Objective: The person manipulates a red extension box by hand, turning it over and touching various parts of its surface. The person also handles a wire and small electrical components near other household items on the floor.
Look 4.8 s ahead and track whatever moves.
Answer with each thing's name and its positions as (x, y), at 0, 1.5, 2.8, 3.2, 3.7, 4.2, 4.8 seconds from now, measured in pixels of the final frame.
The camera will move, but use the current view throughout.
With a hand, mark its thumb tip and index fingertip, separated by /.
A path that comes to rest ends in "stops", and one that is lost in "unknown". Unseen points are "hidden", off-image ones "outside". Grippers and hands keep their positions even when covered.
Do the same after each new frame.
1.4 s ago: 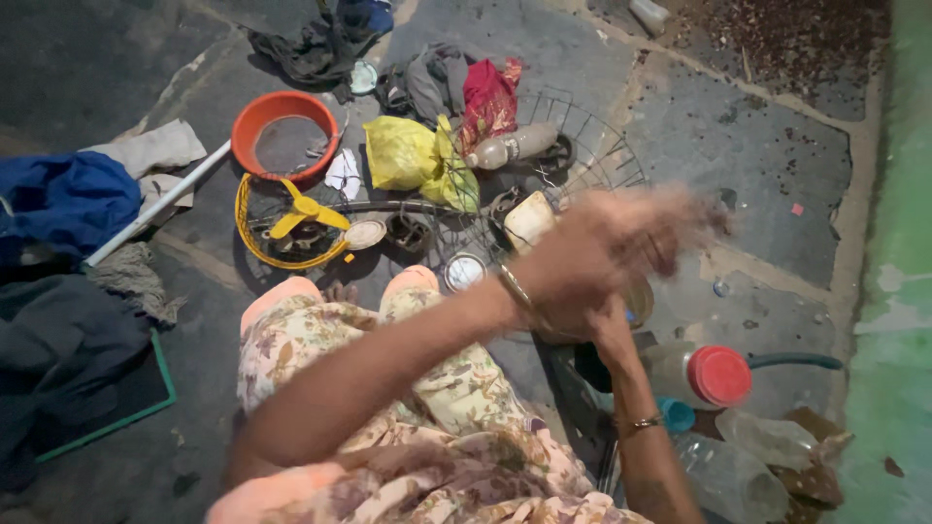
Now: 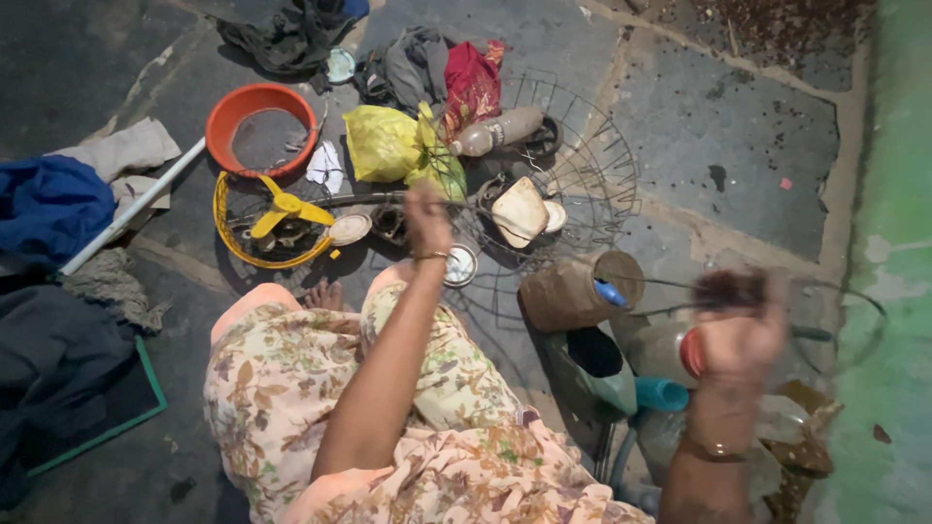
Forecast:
long black wire: (699, 291) (621, 228) (651, 241) (559, 271) (557, 259) (564, 231) (590, 260)
left hand: (431, 182)/(430, 186) (496, 235)/(466, 191) (425, 185)/(423, 187) (362, 163)/(374, 161) (430, 196)/(439, 198) (506, 217)/(515, 233) (558, 257)/(558, 278)
right hand: (778, 283)/(760, 277) (713, 242)/(656, 227) (804, 278)/(759, 251) (631, 279)/(619, 267) (659, 275)/(665, 256) (570, 266)/(588, 231) (610, 249)/(605, 243)

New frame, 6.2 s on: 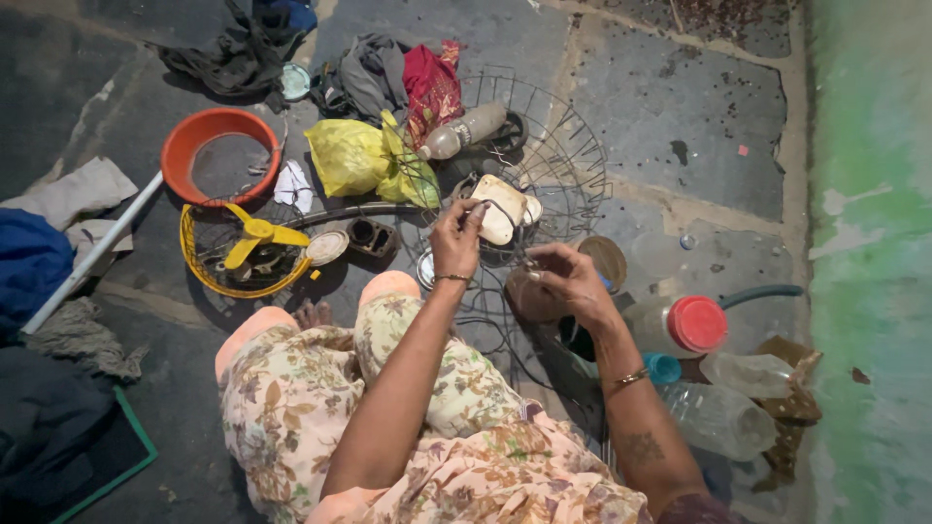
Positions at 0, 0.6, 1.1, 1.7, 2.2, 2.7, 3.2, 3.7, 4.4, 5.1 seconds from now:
long black wire: (510, 247) (527, 248) (539, 262) (527, 252) (565, 228) (512, 273) (479, 281) (484, 275) (524, 260) (584, 190)
left hand: (480, 206)/(478, 204) (485, 230)/(504, 203) (505, 270)/(517, 255) (470, 212)/(458, 196) (472, 220)/(486, 199) (429, 192)/(447, 200) (400, 195)/(418, 196) (407, 185)/(414, 190) (533, 232)/(534, 218) (383, 197)/(371, 194)
right hand: (534, 275)/(529, 256) (545, 267)/(544, 258) (559, 274)/(559, 271) (564, 273)/(564, 270) (639, 240)/(637, 230) (680, 254)/(694, 226) (811, 365)/(855, 325) (805, 367)/(849, 321) (537, 253)/(532, 212) (754, 190)/(727, 200)

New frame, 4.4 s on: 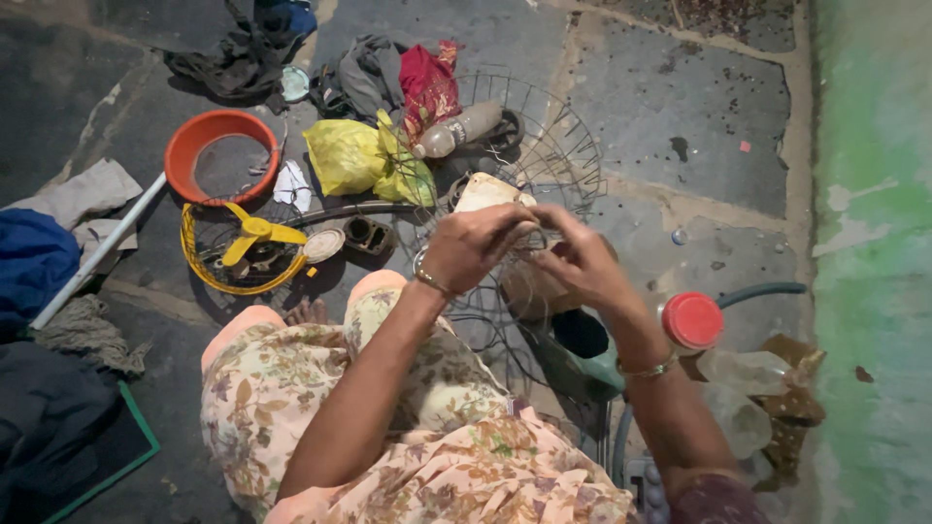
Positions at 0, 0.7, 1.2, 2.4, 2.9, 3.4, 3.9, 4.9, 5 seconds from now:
long black wire: (517, 255) (581, 185) (532, 218) (618, 211) (604, 235) (501, 278) (612, 169) (531, 224) (511, 254)
left hand: (525, 227)/(527, 212) (379, 192)/(367, 189) (349, 169)/(351, 159) (339, 194)/(334, 188) (374, 133)/(367, 117) (483, 206)/(489, 150) (400, 167)/(396, 150) (438, 187)/(447, 135) (488, 209)/(494, 158)
right hand: (531, 248)/(526, 206) (757, 185)/(730, 195) (707, 226)/(740, 200) (892, 217)/(855, 243) (681, 213)/(703, 194) (518, 255)/(489, 270) (740, 199)/(730, 225) (547, 237)/(552, 213) (518, 267)/(524, 236)

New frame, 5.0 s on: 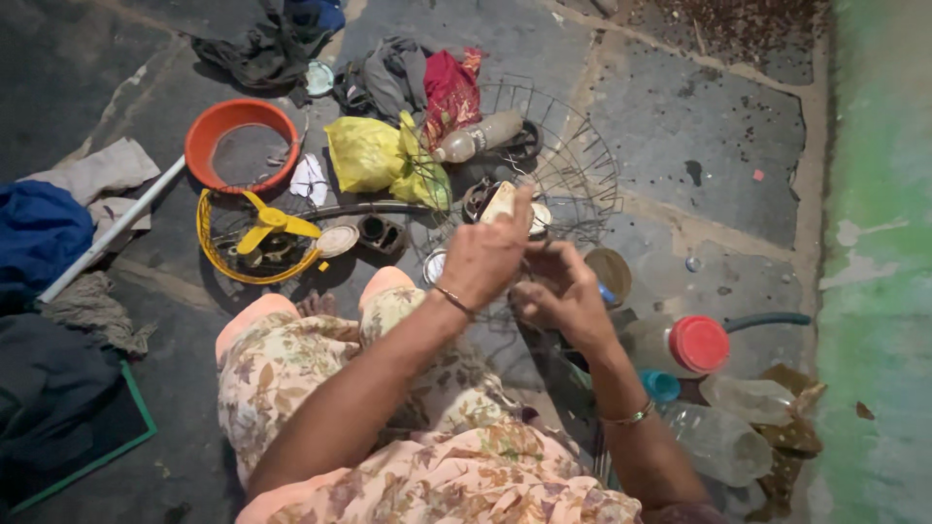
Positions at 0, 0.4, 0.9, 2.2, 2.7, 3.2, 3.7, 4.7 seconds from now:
long black wire: (527, 269) (575, 269) (694, 240) (551, 305) (787, 282) (710, 267) (496, 284) (368, 207)
left hand: (507, 224)/(516, 175) (482, 213)/(489, 189) (306, 165)/(306, 148) (492, 265)/(502, 229) (306, 192)/(308, 184) (402, 208)/(393, 192) (481, 310)/(491, 287) (264, 176)/(289, 182)
right hand: (533, 282)/(541, 253) (626, 256)/(611, 272) (883, 279)/(847, 298) (555, 295)/(549, 285) (903, 286)/(879, 294) (755, 243)/(771, 249) (487, 275)/(489, 260) (528, 365)/(532, 362)

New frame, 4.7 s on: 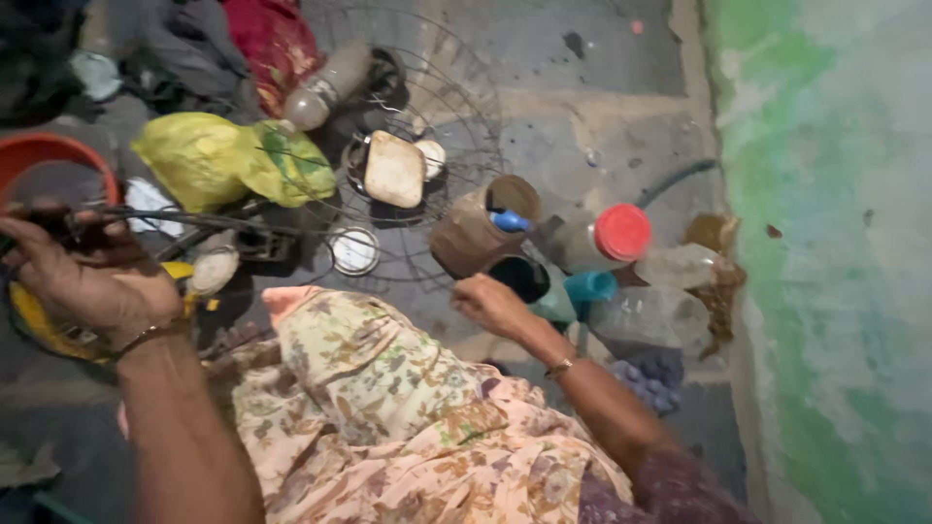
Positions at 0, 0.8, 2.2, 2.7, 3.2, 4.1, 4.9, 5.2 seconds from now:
long black wire: (189, 221) (107, 223) (72, 245) (38, 259) stops
red and white square extension box: (395, 169) (395, 169) (392, 184) (406, 188) (395, 155) (405, 143) (370, 166) (346, 170)
left hand: (23, 236)/(68, 230) outside (152, 196)/(123, 190) (176, 199)/(148, 187) (289, 231)/(286, 214) (562, 369)/(591, 354) (314, 179)/(303, 154) (291, 188)/(270, 166)
right hand: (456, 307)/(459, 302) (495, 114)/(485, 101) (396, 185)/(383, 163) (378, 191)/(373, 187) (420, 149)/(409, 129) (422, 150)/(424, 133) (413, 185)/(435, 135) (425, 165)/(419, 149)

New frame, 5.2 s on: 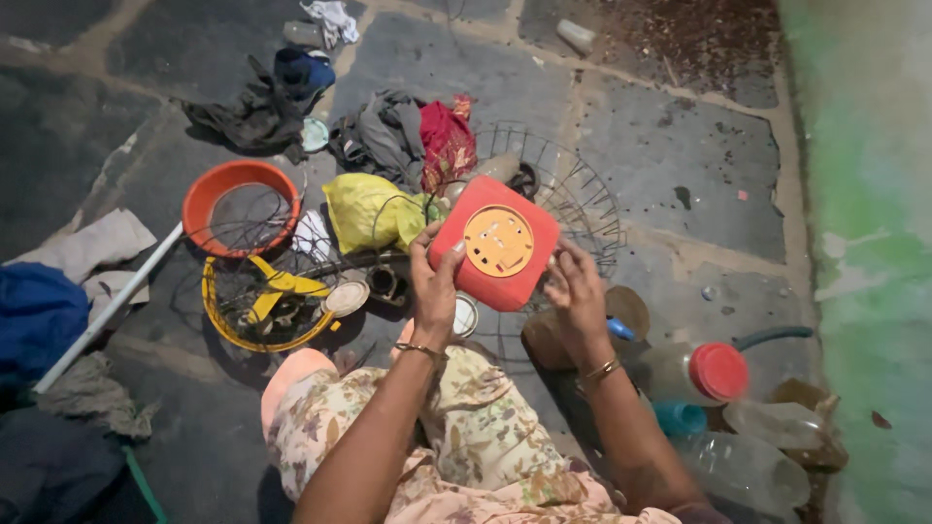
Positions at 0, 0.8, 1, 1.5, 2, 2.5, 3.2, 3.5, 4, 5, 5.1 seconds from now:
red and white square extension box: (495, 243) (427, 206) (426, 211) (411, 223) (424, 217) (412, 215) (418, 218) (417, 218) (417, 219) (411, 225) (410, 229)
left hand: (458, 246)/(443, 226) (386, 211)/(365, 179) (382, 218)/(359, 187) (399, 257)/(356, 181) (407, 241)/(370, 184) (379, 219)/(350, 203) (419, 238)/(358, 203) (425, 249)/(353, 203) (421, 256)/(344, 189) (372, 229)/(346, 176) (381, 243)/(355, 181)
right hand: (568, 255)/(561, 242) (444, 257)/(449, 224) (457, 242)/(459, 209) (455, 222)/(443, 182) (462, 216)/(462, 205) (429, 257)/(435, 215) (425, 260)/(434, 222) (423, 259)/(436, 218) (411, 268)/(418, 247) (449, 249)/(443, 213) (452, 247)/(449, 215)

